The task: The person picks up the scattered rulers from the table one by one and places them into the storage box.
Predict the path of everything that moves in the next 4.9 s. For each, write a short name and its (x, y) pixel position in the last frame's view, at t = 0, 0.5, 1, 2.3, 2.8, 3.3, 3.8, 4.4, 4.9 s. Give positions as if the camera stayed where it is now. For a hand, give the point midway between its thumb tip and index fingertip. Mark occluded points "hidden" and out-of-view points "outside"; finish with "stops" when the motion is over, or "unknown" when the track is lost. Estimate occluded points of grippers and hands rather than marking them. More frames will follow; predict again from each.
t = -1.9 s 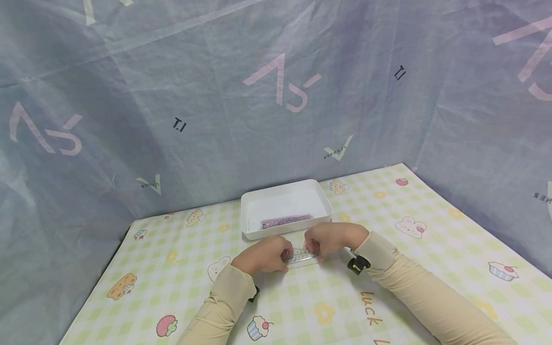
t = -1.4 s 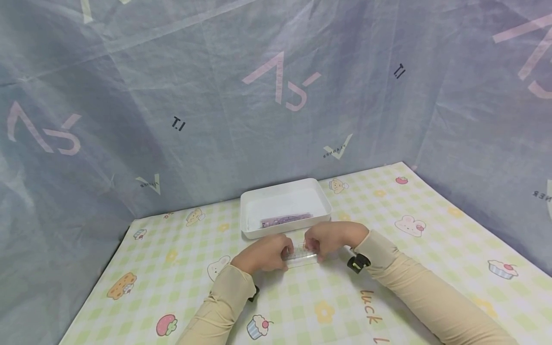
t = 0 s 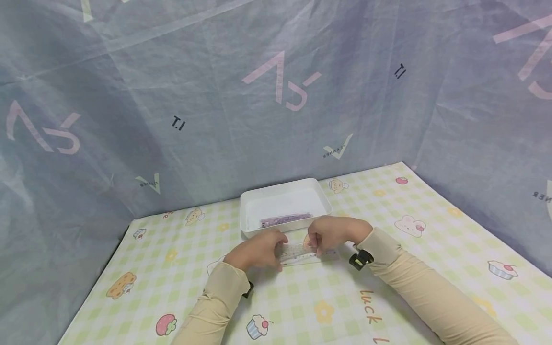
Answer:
clear triangle ruler: (295, 249) (290, 235) (289, 226) (286, 218) stops
left hand: (285, 257) (281, 235) (278, 229) (269, 224) (268, 224) (271, 223) (272, 223) (272, 220) (270, 228)
right hand: (318, 253) (309, 243) (308, 235) (307, 220) (306, 219) (309, 216) (306, 217) (307, 215) (321, 233)

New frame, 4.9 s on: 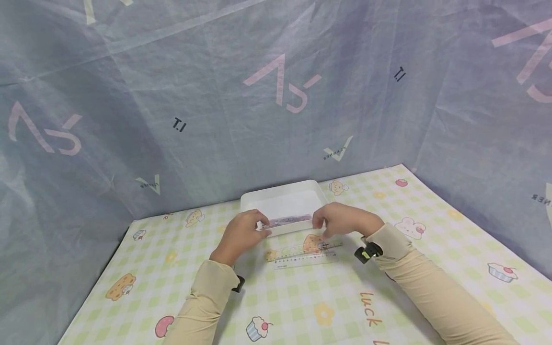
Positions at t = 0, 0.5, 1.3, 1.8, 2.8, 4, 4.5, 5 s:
clear stencil ruler: (300, 251) (300, 251) (300, 251) (300, 250) (300, 249) (299, 249) (296, 246) (291, 241)
left hand: (271, 230) (274, 246) (276, 253) (276, 258) (275, 255) (271, 252) (266, 248) (260, 244)
right hand: (321, 235) (332, 241) (334, 244) (335, 243) (334, 243) (332, 246) (332, 245) (327, 246)

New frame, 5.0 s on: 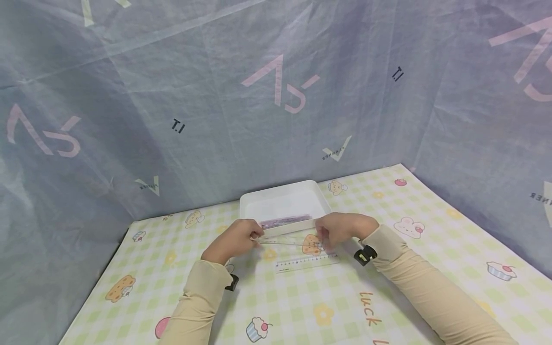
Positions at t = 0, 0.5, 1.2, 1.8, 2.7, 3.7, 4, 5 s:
clear stencil ruler: (290, 241) (285, 235) (285, 225) stops
left hand: (259, 244) (256, 238) (256, 231) (257, 225) (258, 225) (275, 235) (281, 244) (287, 265)
right hand: (326, 246) (319, 233) (315, 222) (313, 217) (311, 217) (306, 225) (310, 237) (324, 260)

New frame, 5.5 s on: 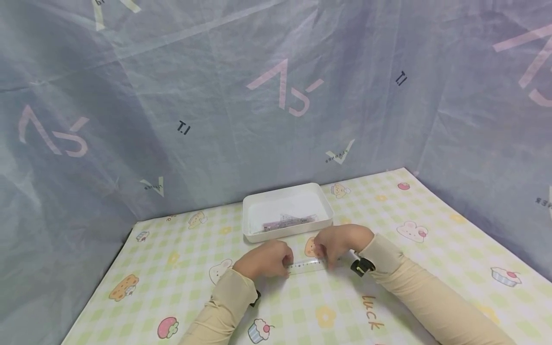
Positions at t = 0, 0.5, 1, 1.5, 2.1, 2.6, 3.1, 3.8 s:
clear numbered straight ruler: (308, 265) (306, 263) (301, 258) (297, 251) (292, 231) (290, 220) stops
left hand: (290, 272) (285, 268) (280, 261) (279, 257) (274, 238) (270, 225) stops
right hand: (329, 265) (328, 265) (325, 261) (321, 250) (311, 234) (307, 221) (305, 215) (304, 217)

